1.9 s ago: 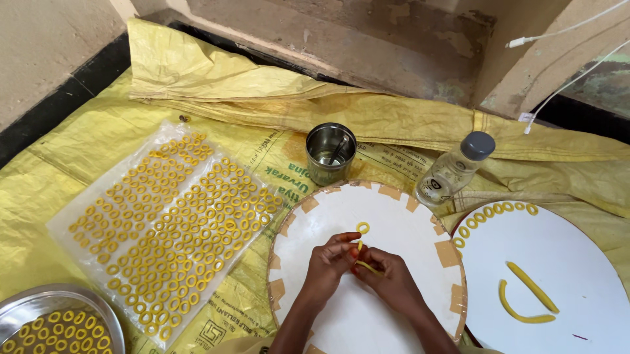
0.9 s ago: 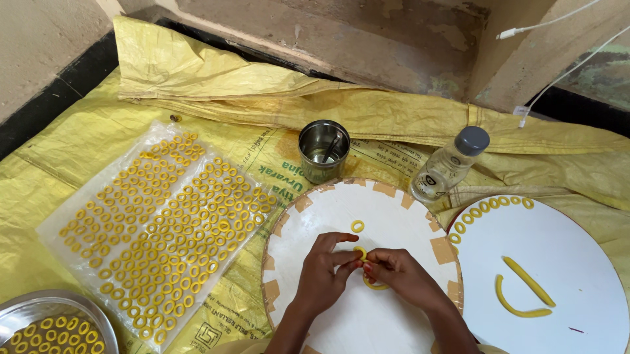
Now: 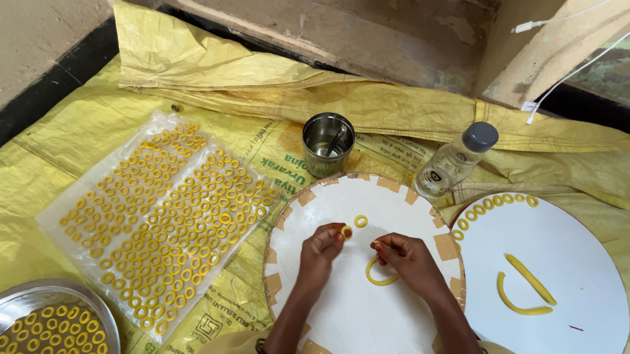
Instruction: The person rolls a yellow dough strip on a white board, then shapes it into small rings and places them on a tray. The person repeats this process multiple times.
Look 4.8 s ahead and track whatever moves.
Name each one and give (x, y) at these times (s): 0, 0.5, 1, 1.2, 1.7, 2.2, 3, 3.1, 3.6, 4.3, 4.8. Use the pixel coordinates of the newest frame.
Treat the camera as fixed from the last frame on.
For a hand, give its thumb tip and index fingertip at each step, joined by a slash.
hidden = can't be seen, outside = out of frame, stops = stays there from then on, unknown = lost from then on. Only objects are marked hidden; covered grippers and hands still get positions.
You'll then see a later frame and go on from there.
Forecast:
yellow dough strip: (372, 276) (371, 277) (371, 276) (372, 276) (370, 274) (373, 263) (371, 266) (370, 267) (367, 265) (370, 274) (372, 273)
yellow dough ring: (346, 232) (339, 233) (330, 223) (333, 223) (337, 227) stops
yellow dough ring: hidden hidden hidden hidden hidden hidden hidden hidden hidden (356, 246) (344, 231)
left hand: (344, 236)/(350, 234) (339, 236)/(343, 238) (331, 227)/(335, 229) (333, 230)/(332, 226) (337, 233)/(337, 224) (359, 252)/(358, 246) (357, 245)/(360, 248) (352, 240)/(358, 239) (358, 246)/(363, 236) (357, 251)/(355, 248) (344, 236)/(349, 236)
right hand: (377, 248)/(372, 250) (364, 251)/(360, 253) (368, 248)/(362, 250) (372, 246)/(366, 247) (372, 250)/(360, 239) (364, 260)/(365, 240) (367, 248)/(365, 241) (363, 252)/(362, 245) (361, 258)/(358, 260) (365, 257)/(363, 257) (377, 243)/(370, 244)

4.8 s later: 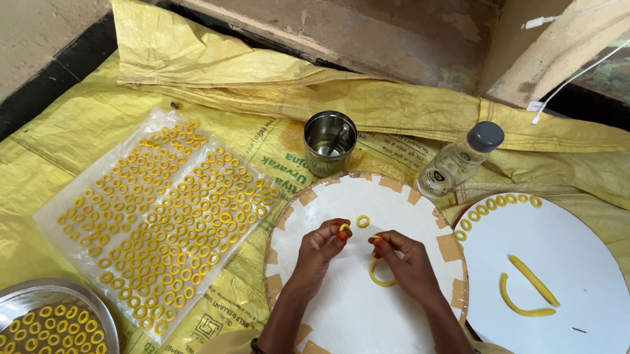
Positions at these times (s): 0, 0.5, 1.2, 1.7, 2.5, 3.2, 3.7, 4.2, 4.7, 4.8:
yellow dough strip: (373, 272) (373, 273) (373, 273) (373, 272) (367, 240) (366, 238) (357, 246) (360, 250) (363, 255) (364, 256)
yellow dough ring: (345, 230) (337, 229) (316, 219) (318, 221) (322, 225) stops
left hand: (346, 236)/(351, 235) (334, 231)/(339, 234) (319, 224)/(318, 222) (338, 233)/(338, 226) (349, 240)/(352, 234) (349, 242)/(354, 256) (352, 240)/(358, 234) (352, 250)/(357, 239) (353, 250)/(353, 247) (353, 249)/(352, 246)
right hand: (379, 243)/(371, 243) (373, 245)/(366, 246) (373, 245)/(367, 246) (368, 250)/(358, 236) (373, 246)/(370, 238) (375, 242)/(368, 235) (358, 257)/(352, 251) (362, 257)/(354, 256) stops

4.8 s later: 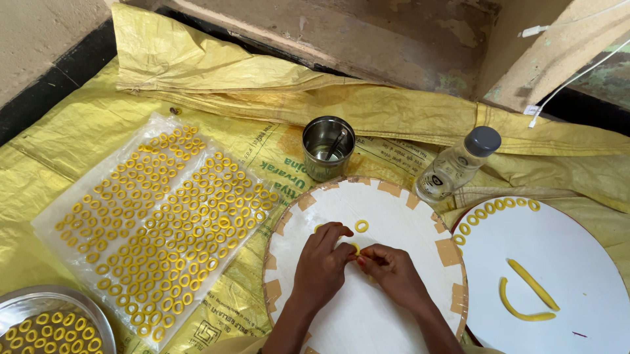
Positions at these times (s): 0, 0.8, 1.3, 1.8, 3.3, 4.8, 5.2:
yellow dough strip: (362, 261) (377, 271) (377, 271) (377, 270) (372, 251) (360, 252) (378, 243)
yellow dough ring: (354, 250) (339, 242) (334, 233) (306, 226) stops
yellow dough ring: hidden hidden hidden hidden hidden (356, 251) (344, 235)
left hand: (351, 254)/(350, 251) (339, 248)/(335, 250) (330, 237)/(329, 240) (310, 235)/(305, 233) (355, 261)/(357, 265) (353, 257)/(354, 255) (341, 239)/(347, 238)
right hand: (362, 261)/(357, 260) (371, 250)/(365, 249) (371, 251)/(364, 250) (373, 249)/(366, 247) (372, 257)/(367, 247) (364, 263)/(359, 263) (379, 247)/(372, 246)

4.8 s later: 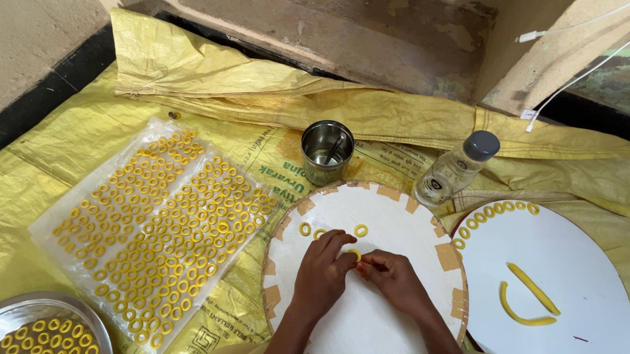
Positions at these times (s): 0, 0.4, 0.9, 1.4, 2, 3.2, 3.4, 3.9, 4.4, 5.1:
yellow dough strip: (357, 257) (375, 248) (368, 252) (365, 253) (365, 254) (365, 254) (365, 254) (366, 254) (366, 254) (357, 261)
yellow dough ring: (353, 256) (341, 240) (338, 244) (336, 245) (332, 236) (334, 242) (333, 241) (312, 232) (295, 239) (294, 240)
left hand: (350, 262)/(351, 260) (338, 244)/(344, 243) (333, 245)/(337, 247) (333, 241)/(339, 240) (333, 244)/(336, 238) (333, 248)/(334, 250) (336, 250)/(336, 252) (310, 227)/(318, 230) (297, 242)/(297, 242) (355, 271)/(358, 254)
right hand: (361, 268)/(356, 268) (376, 251)/(369, 251) (370, 254)/(363, 254) (367, 256)/(360, 255) (367, 257)/(361, 256) (367, 256)/(361, 255) (367, 257)/(360, 255) (367, 257)/(360, 255) (368, 257)/(361, 254) (363, 267)/(360, 250)

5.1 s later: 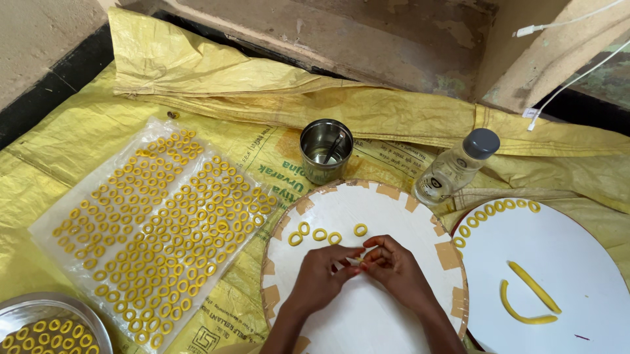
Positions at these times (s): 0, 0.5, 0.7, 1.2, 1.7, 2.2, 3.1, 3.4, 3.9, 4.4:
yellow dough ring: hidden hidden hidden hidden hidden (354, 251) (341, 244) (341, 246) (337, 247) hidden
left hand: (357, 269)/(360, 252) (350, 258)/(352, 250) (354, 266)/(354, 266) (352, 254)/(359, 252) (355, 258)/(359, 249) (355, 259)/(358, 257) (337, 250)/(342, 248) (335, 246)/(340, 247) (330, 242)/(339, 241) (360, 267)/(362, 259)
right hand: (364, 264)/(362, 248) (372, 260)/(369, 252) (371, 260)/(367, 249) (356, 265)/(352, 259) (361, 264)/(355, 262) (360, 262)/(363, 259) (364, 259)/(365, 261) (362, 259)/(364, 261) (363, 259)/(362, 260) (368, 250)/(352, 246)

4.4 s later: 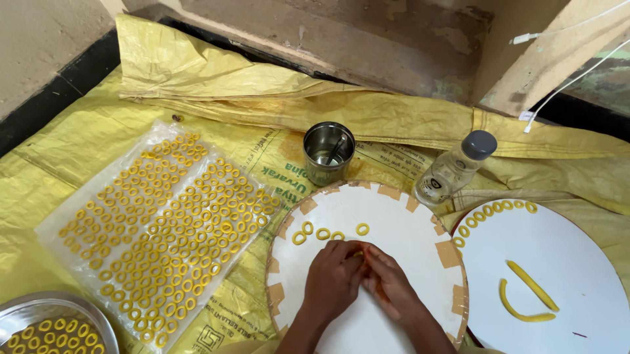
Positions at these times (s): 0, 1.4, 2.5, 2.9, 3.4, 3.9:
yellow dough ring: (362, 229) (362, 229) (362, 229) (362, 229) (355, 226) (499, 199)
yellow dough ring: hidden (520, 240) (541, 225) (532, 214) (542, 215) (542, 215)
left hand: (362, 267)/(363, 259) (356, 292)/(349, 260) (346, 299)/(340, 267) (360, 295)/(353, 264) (365, 289)/(360, 257) (356, 292)/(351, 262)
right hand: (369, 250)/(353, 246) (521, 228)/(528, 224) (531, 213)/(548, 213) (517, 205)/(529, 202) (351, 223)/(345, 210) (487, 188)/(493, 183)

